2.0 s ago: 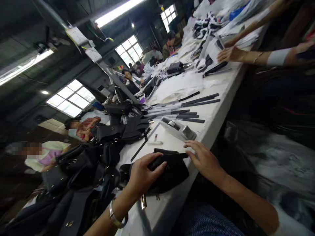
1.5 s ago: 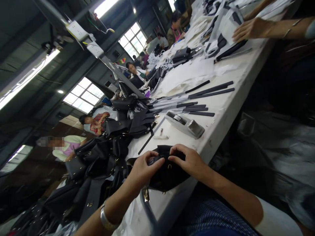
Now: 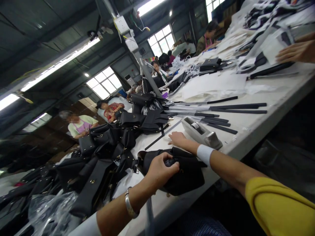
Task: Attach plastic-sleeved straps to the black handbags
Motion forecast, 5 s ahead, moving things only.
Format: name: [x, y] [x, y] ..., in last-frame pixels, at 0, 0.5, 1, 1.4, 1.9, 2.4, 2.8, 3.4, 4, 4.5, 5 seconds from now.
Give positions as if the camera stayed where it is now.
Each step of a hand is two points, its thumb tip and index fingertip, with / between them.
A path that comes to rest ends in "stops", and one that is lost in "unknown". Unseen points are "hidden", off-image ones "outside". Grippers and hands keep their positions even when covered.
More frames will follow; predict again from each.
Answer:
black handbag with gold clasp: [178, 173] [174, 173] [171, 175] [168, 177] [164, 170] [163, 166] [171, 173] [172, 173] [180, 176] [182, 174] [179, 171]
black strap in plastic sleeve: [149, 211] [147, 210] [144, 217] [142, 227] [152, 228] [154, 225] [155, 224] [155, 220] [161, 213] [167, 209] [168, 209]
small white-handled tool: [186, 133] [204, 124] [203, 167] [200, 170] [196, 176] [187, 180] [218, 155] [207, 173] [205, 166] [202, 167] [204, 168]
left hand: [178, 164]/[176, 162] [178, 163]/[176, 161] [178, 166]/[176, 162] [179, 169]/[178, 165] [179, 169]/[179, 164] [175, 166]/[177, 163] [181, 168]/[181, 170] [182, 171]/[183, 169] [186, 168]/[182, 165] [186, 166]/[180, 166] [183, 167]/[180, 167]
right hand: [166, 139]/[166, 135] [190, 129]/[187, 127] [188, 168]/[185, 168] [186, 172]/[185, 175] [187, 176]/[184, 174] [183, 175]/[179, 170] [195, 154]/[192, 151] [194, 170]/[191, 165] [192, 169]/[193, 171] [191, 167]/[192, 168] [196, 167]/[194, 157]

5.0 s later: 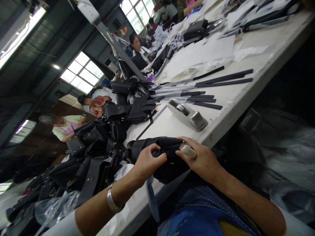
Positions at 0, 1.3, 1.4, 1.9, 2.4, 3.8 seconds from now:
black handbag with gold clasp: [163, 159] [164, 161] [165, 161] [163, 157] [158, 155] [156, 156]
black strap in plastic sleeve: [152, 199] [151, 198] [151, 198] [147, 202] [143, 207] [139, 207]
small white-handled tool: [188, 151] [187, 149] [186, 149] [197, 163] [189, 162] [176, 130]
left hand: [167, 155]/[164, 155] [168, 157]/[164, 156] [167, 157]/[164, 156] [168, 157]/[164, 156] [169, 161]/[165, 157] [152, 170]/[155, 153]
right hand: [180, 151]/[178, 142] [174, 153]/[175, 151] [173, 153]/[174, 151] [181, 162]/[178, 161] [178, 163]/[174, 164] [172, 136]/[165, 123]

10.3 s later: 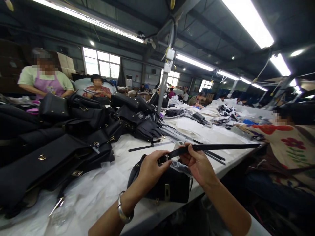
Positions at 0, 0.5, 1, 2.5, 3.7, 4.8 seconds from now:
black strap in plastic sleeve: [185, 152] [181, 156] [179, 163] [174, 168] [170, 169] [172, 168]
left hand: [170, 162]/[171, 154] [170, 159]/[174, 155] [171, 167]/[173, 165] [165, 171]/[167, 165] [164, 174]/[163, 164] [164, 173]/[164, 167]
right hand: [189, 145]/[186, 145] [190, 145]/[189, 146] [191, 146]/[191, 147] [174, 163]/[172, 162] [171, 170]/[168, 167] [179, 164]/[176, 161]

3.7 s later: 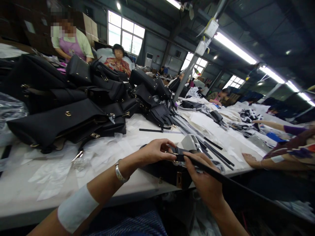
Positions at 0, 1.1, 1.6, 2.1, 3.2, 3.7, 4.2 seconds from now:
black strap in plastic sleeve: [185, 157] [187, 157] [187, 156] [187, 158] [196, 159] [190, 160] [190, 170]
left hand: [177, 160]/[177, 150] [179, 159]/[178, 153] [180, 155]/[177, 152] [181, 158]/[177, 153] [172, 149]/[173, 141] [174, 148]/[173, 140] [175, 149]/[176, 144]
right hand: [186, 159]/[183, 154] [195, 154]/[192, 151] [191, 154]/[190, 151] [190, 154]/[183, 152] [266, 129]/[260, 121] [195, 149]/[197, 166] [176, 148]/[171, 136]

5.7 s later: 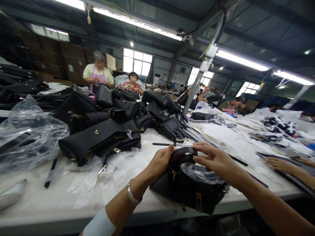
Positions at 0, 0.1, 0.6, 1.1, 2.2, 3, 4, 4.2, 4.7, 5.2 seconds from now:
black handbag with gold clasp: [190, 189] [190, 189] [190, 189] [190, 189] [192, 195] [193, 198] [190, 198] [189, 198] [191, 199] [185, 196]
black strap in plastic sleeve: [197, 172] [199, 172] [194, 171] [206, 179] [195, 185] [193, 192] [186, 191] [186, 191] [187, 192] [185, 188]
left hand: [179, 148]/[187, 154] [185, 150]/[189, 153] [193, 163]/[192, 155] [179, 172]/[178, 163] [184, 182]/[181, 170] [186, 187]/[183, 176] [185, 189]/[180, 179] [185, 189]/[179, 178] [186, 189]/[181, 178] [172, 180]/[177, 176]
right hand: [193, 157]/[188, 149] [193, 157]/[187, 150] [192, 157]/[186, 152] [225, 134]/[220, 133] [185, 169]/[199, 180] [184, 177]/[197, 186] [180, 177]/[193, 192] [180, 175]/[192, 190] [181, 176]/[191, 187] [179, 184]/[177, 175]

